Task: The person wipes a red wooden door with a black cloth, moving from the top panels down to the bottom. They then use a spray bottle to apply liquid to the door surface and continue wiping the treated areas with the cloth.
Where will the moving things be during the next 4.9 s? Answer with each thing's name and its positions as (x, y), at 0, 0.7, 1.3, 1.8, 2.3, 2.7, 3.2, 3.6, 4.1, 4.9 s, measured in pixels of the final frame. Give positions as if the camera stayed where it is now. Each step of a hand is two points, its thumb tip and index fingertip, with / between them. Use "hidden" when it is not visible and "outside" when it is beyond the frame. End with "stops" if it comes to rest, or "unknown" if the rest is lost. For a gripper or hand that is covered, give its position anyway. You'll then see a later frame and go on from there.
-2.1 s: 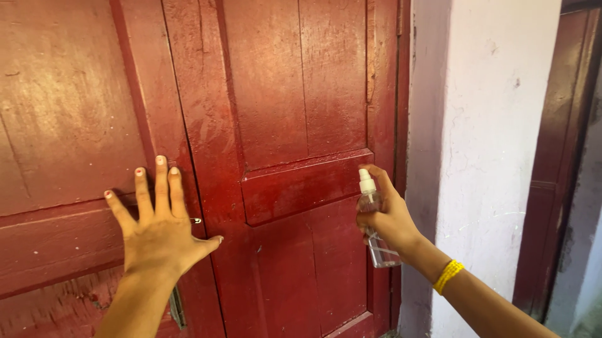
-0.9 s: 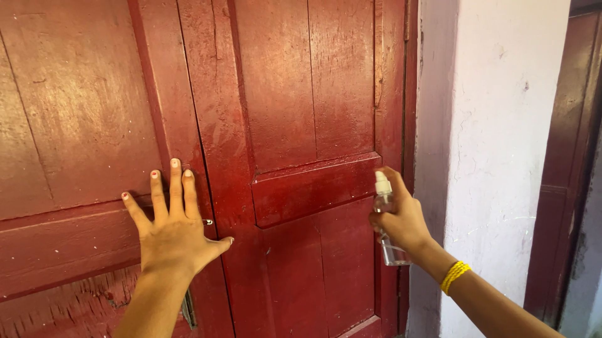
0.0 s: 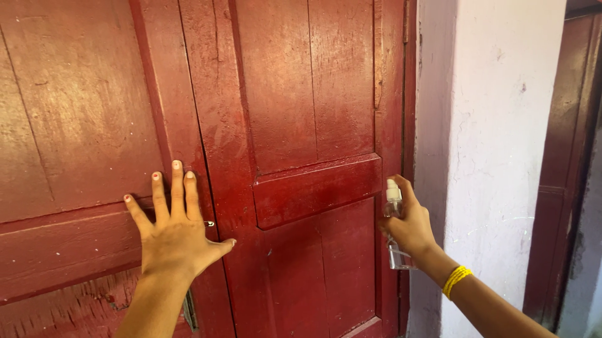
clear spray bottle with white nozzle: (397, 225) (307, 248) (262, 292) (270, 276) (299, 265) (315, 253) (295, 290) (308, 276) (268, 304) (258, 306)
left hand: (237, 243)/(187, 172) (205, 246)/(181, 173) (150, 264)/(165, 182) (147, 266)/(165, 182) (151, 266)/(165, 184) (151, 266)/(164, 187) (156, 263)/(166, 183) (156, 264)/(165, 180) (156, 264)/(167, 184) (191, 212)/(167, 186)
right hand: (384, 223)/(391, 177) (293, 250)/(291, 188) (252, 298)/(232, 229) (260, 278)/(254, 202) (287, 266)/(288, 193) (300, 252)/(303, 193) (281, 288)/(279, 229) (291, 275)/(296, 222) (265, 311)/(239, 231) (259, 314)/(223, 245)

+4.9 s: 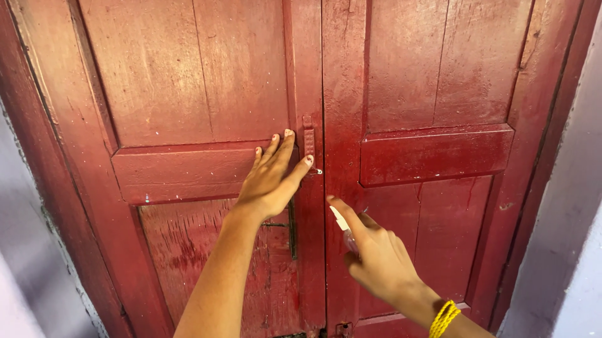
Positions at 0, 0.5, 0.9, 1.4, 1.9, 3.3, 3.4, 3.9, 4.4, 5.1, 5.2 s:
clear spray bottle with white nozzle: (357, 252) (366, 245) (376, 247) (399, 253) (406, 253) (428, 215) (438, 220) (477, 251) outside outside outside
left hand: (309, 158)/(288, 134) (311, 159)/(288, 134) (312, 164)/(287, 135) (313, 165)/(287, 134) (313, 168)/(288, 133) (314, 171)/(288, 134) (314, 170)/(288, 135) (337, 204)/(314, 165) outside/(414, 333) outside outside
right hand: (357, 259)/(332, 191) (356, 248)/(349, 176) (361, 246)/(355, 184) (383, 252)/(383, 192) (387, 250)/(390, 189) (409, 211)/(426, 159) (418, 214)/(444, 162) (461, 252)/(457, 228) outside/(480, 305) outside/(474, 332) outside/(489, 329)

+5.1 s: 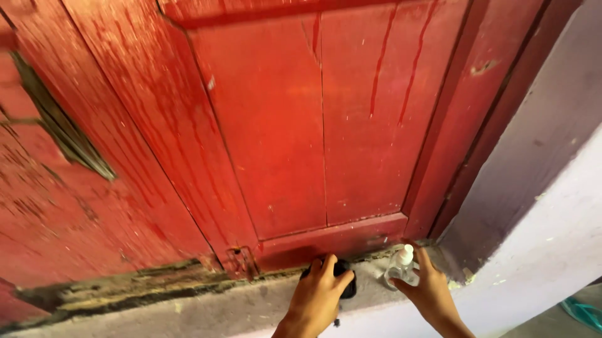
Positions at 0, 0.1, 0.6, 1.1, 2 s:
black cloth: (332, 281) (336, 276) (343, 143) outside (71, 52)
left hand: (333, 293)/(348, 274) (334, 297)/(349, 270) (282, 186)/(274, 100) outside outside
right hand: (390, 276)/(409, 239) (399, 274)/(425, 237) (350, 153)/(380, 105) outside (159, 103)/(104, 70)

